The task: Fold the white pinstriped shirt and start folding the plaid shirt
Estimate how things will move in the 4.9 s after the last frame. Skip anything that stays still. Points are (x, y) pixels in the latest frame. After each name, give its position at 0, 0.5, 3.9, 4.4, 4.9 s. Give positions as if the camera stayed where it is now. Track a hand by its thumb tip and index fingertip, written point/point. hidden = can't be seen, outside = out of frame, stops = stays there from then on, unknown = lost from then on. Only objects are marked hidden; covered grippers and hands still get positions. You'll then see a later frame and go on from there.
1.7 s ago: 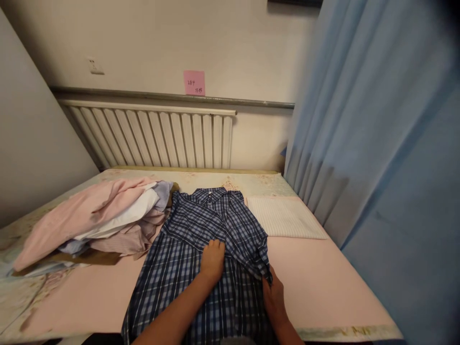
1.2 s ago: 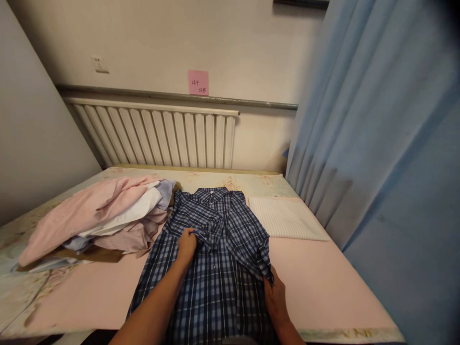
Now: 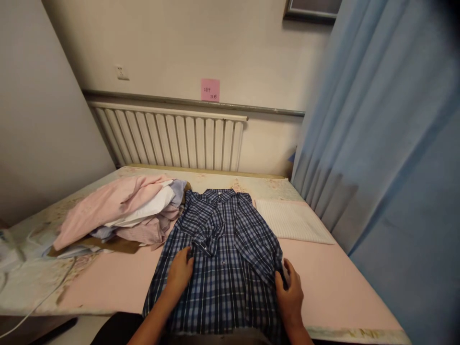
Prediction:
navy plaid shirt: (219, 261) (215, 258) (228, 259) (227, 260) (226, 250)
left hand: (190, 257)/(192, 248) (149, 291)/(150, 283) (195, 328)/(200, 323) unknown
right hand: (279, 272)/(286, 259) (226, 249)/(224, 252) (232, 285)/(229, 281) (235, 310)/(226, 297) (222, 271)/(217, 272)

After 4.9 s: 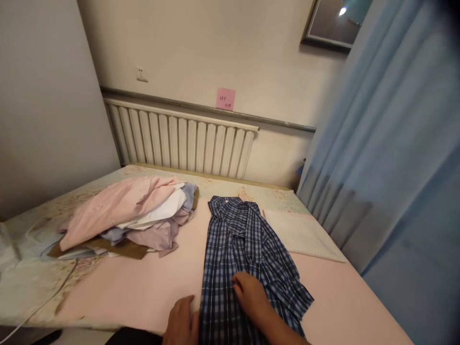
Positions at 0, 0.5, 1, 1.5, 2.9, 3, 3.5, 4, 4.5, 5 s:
navy plaid shirt: (241, 261) (231, 244) (232, 244) (229, 243) (231, 254) (231, 254) (236, 257) (234, 254) (236, 255) (225, 252)
left hand: (193, 309)/(193, 298) (204, 252)/(206, 243) (207, 260)/(213, 246) (208, 262)/(213, 249) (204, 249)/(209, 243) (205, 249)/(209, 244) (203, 248)/(208, 243) (203, 249)/(207, 246) (203, 248)/(207, 246) (201, 242)/(205, 238)
right hand: (239, 285)/(233, 285) (222, 211)/(220, 215) (208, 202)/(210, 201) (208, 198)/(210, 196) (250, 267)/(246, 255) (248, 277)/(246, 260) (264, 254)/(259, 251) (274, 208)/(270, 205) (278, 193)/(272, 193) (256, 221)/(250, 221)

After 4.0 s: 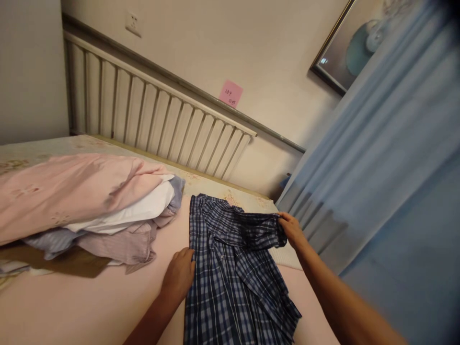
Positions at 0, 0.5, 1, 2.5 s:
left hand: (191, 261)/(196, 257) (191, 260)/(195, 257) (190, 252)/(194, 248) (203, 264)/(201, 254)
right hand: (279, 219)/(273, 215) (281, 204)/(275, 203) (270, 234)/(261, 233) (224, 299)/(216, 278)

